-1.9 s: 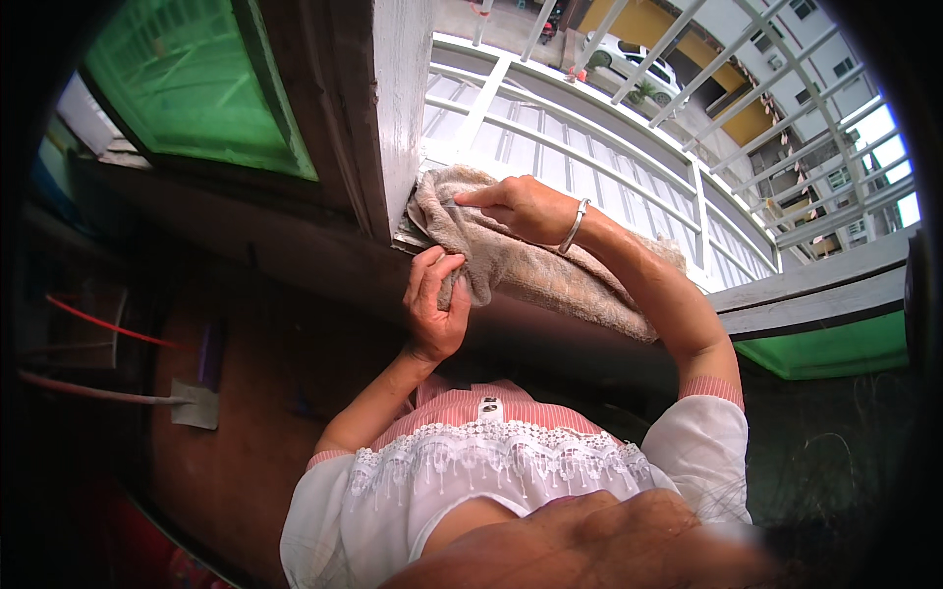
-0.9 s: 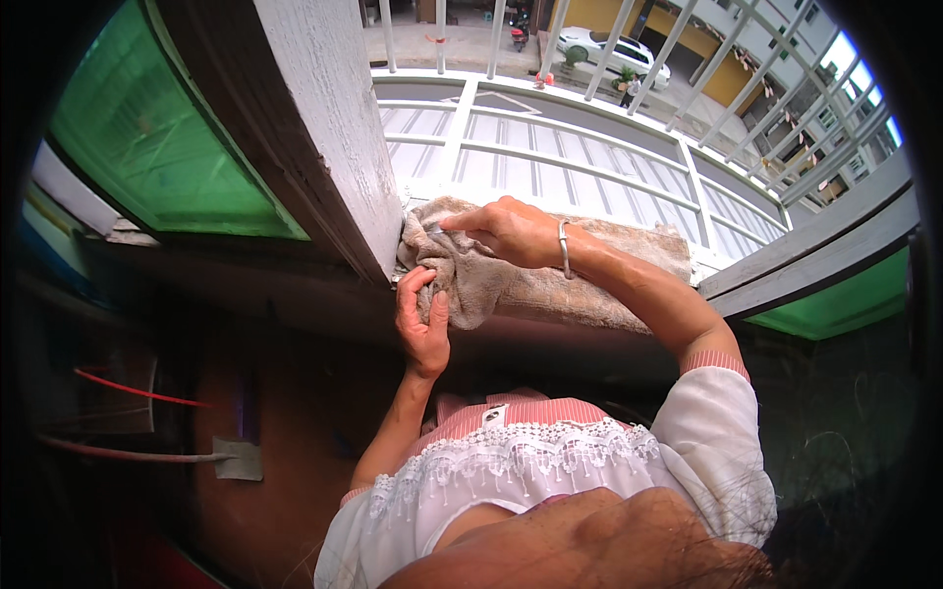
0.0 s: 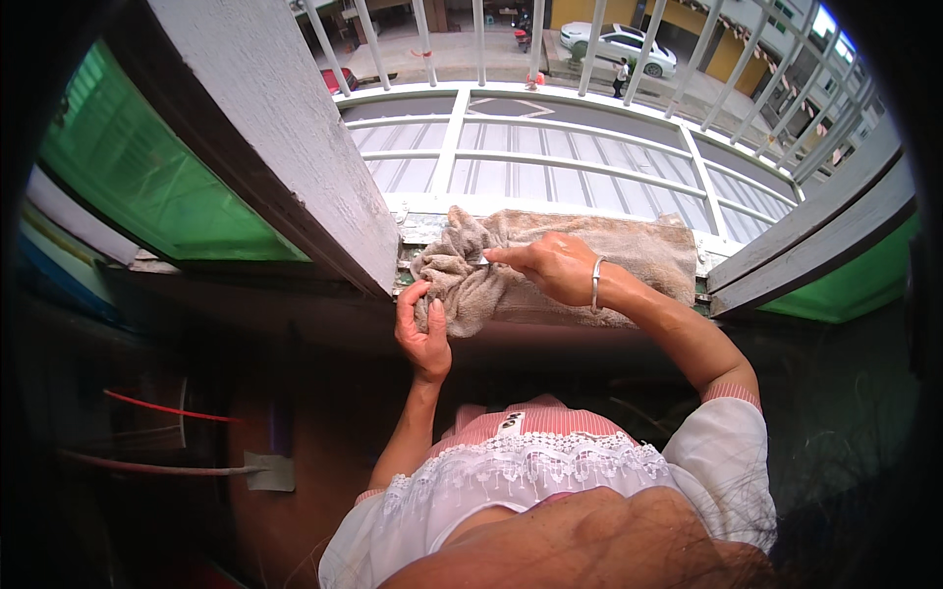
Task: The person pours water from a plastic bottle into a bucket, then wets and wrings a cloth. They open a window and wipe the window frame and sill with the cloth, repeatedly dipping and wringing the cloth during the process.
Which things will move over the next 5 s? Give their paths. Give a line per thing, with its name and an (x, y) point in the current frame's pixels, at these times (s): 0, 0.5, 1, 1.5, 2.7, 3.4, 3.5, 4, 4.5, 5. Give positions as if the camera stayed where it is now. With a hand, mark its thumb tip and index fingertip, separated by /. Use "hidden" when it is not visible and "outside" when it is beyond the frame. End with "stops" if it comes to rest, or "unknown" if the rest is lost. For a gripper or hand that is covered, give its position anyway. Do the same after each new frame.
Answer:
beige cloth: (530, 280) (547, 256) (548, 273) (538, 278) (537, 289) (533, 275) (525, 273) (531, 274) (541, 256) (602, 260)
metal fork: (483, 261) (451, 253) (419, 245) (527, 266) (433, 245) (436, 250) (459, 234) (515, 240) (450, 261) (645, 291)
left hand: (438, 302)/(428, 285) (438, 301)/(426, 286) (439, 300)/(429, 284) (451, 307)/(443, 287) (454, 314)/(446, 286) (454, 312)/(448, 286) (456, 313)/(448, 286) (437, 309)/(429, 289) (445, 277)/(441, 257) (594, 301)/(596, 278)
right hand: (524, 271)/(485, 252) (469, 268)/(433, 241) (464, 247)/(429, 242) (563, 272)/(529, 254) (492, 230)/(454, 240) (487, 254)/(451, 236) (493, 246)/(468, 224) (551, 266)/(529, 234) (493, 274)/(471, 259) (679, 311)/(666, 287)

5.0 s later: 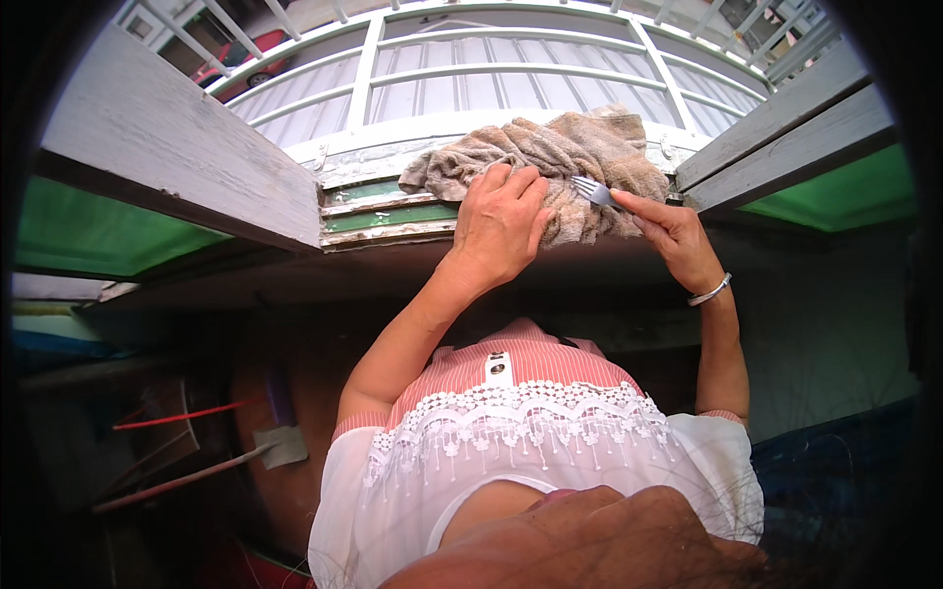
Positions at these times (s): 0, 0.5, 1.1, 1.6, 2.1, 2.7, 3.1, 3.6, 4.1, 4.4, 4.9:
beige cloth: (545, 165) (549, 185) (523, 180) (412, 157) (347, 316) (351, 311) (482, 235) (523, 214) (492, 213) (493, 211) (510, 210)
metal fork: (601, 194) (688, 202) hidden hidden hidden (505, 288) (580, 220) (687, 119) (660, 159) (745, 252) (738, 220)
left hand: (543, 212)/(542, 186) (445, 189)/(447, 174) (460, 189)/(448, 170) (363, 163)/(353, 137) (304, 331)/(331, 288) (312, 317)/(329, 275) (396, 238)/(432, 199) (372, 208)/(348, 181) (374, 241)/(342, 221) (375, 245)/(346, 236) (395, 227)/(380, 217)
right hand: (644, 215)/(626, 188) (720, 221)/(699, 203) (603, 205)/(580, 184) (418, 190)/(407, 197) (410, 340)/(382, 332) (521, 300)/(520, 296) (492, 299)/(479, 284) (658, 154)/(659, 138) (664, 184)/(651, 160) (724, 224)/(695, 205) (710, 194)/(693, 182)

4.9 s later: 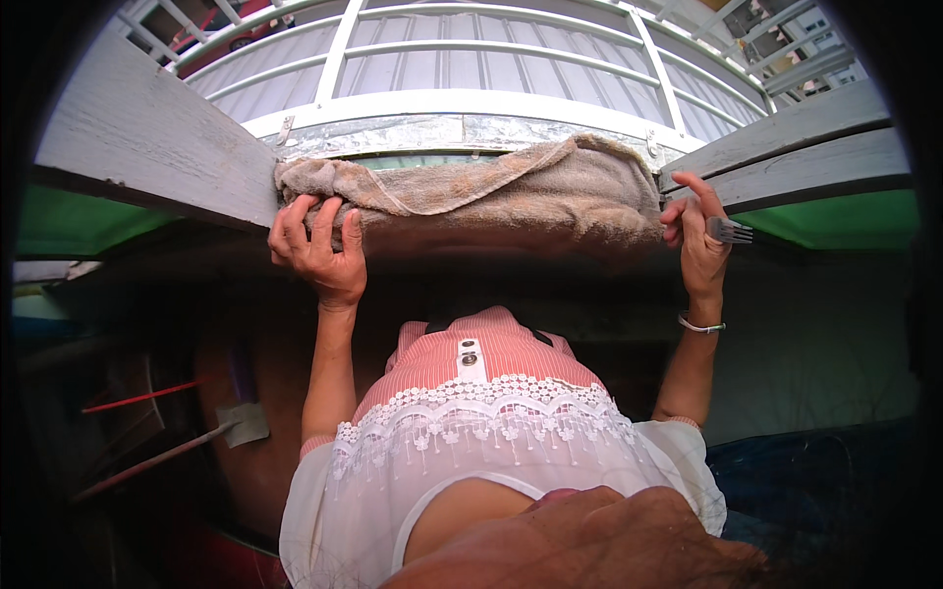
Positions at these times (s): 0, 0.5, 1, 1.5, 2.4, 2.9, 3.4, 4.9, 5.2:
beige cloth: (479, 199) (465, 195) (481, 197) (474, 203) (483, 196) (457, 198) (442, 199) (333, 213) (329, 210)
metal fork: (722, 230) (595, 265) (609, 277) (644, 203) (579, 282) (576, 268) (576, 200) (413, 174) (399, 178)
left hand: (356, 211)/(340, 200) (372, 204)/(367, 198) (366, 206)/(362, 202) (363, 209)/(361, 203) (360, 207)/(357, 203) (360, 209)/(358, 201) (365, 210)/(359, 200) (318, 245)/(299, 225) (334, 240)/(303, 219)
right hand: (695, 200)/(678, 185) (568, 221)/(571, 221) (597, 221)/(601, 227) (609, 197)/(611, 208) (577, 233)/(579, 230) (557, 220)/(561, 220) (539, 189)/(536, 202) (429, 192)/(423, 144) (417, 182)/(394, 143)

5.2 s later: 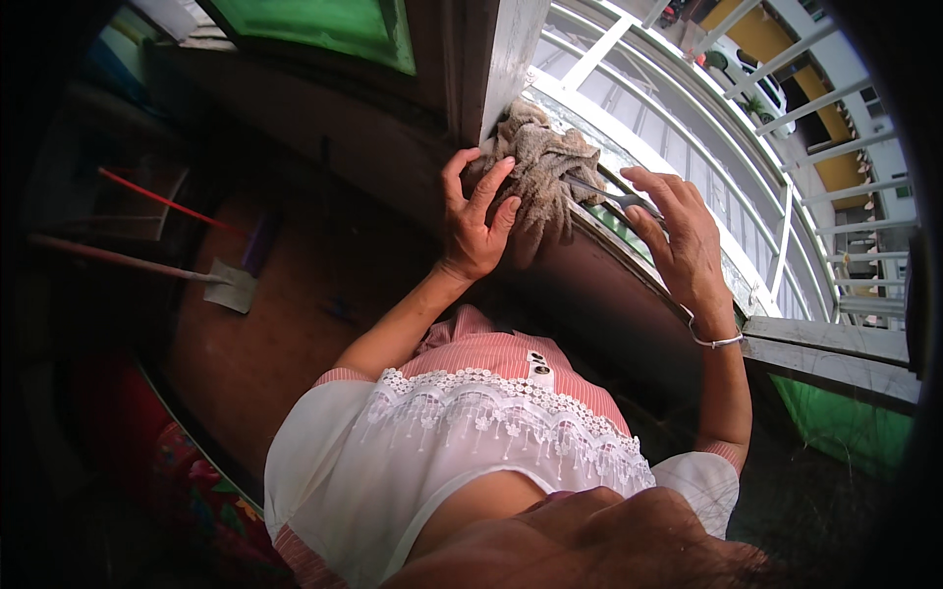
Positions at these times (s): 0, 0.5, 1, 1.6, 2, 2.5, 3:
beige cloth: (538, 174) (532, 164) (550, 125) (728, 299) (599, 216) (584, 204) (595, 188)
metal fork: (619, 199) hidden hidden hidden (756, 284) hidden hidden
left hand: (521, 199)/(511, 162) (513, 194)/(491, 155) (558, 178)/(543, 128) (678, 254)/(693, 247) (472, 159)/(485, 155) (468, 167)/(480, 161) (557, 271)/(564, 257)
right hand: (632, 213)/(633, 173) (584, 197)/(563, 178) (600, 159)/(587, 155) (766, 308)/(771, 283) (757, 310)/(762, 286) (630, 234)/(608, 205) (609, 214)/(585, 188)

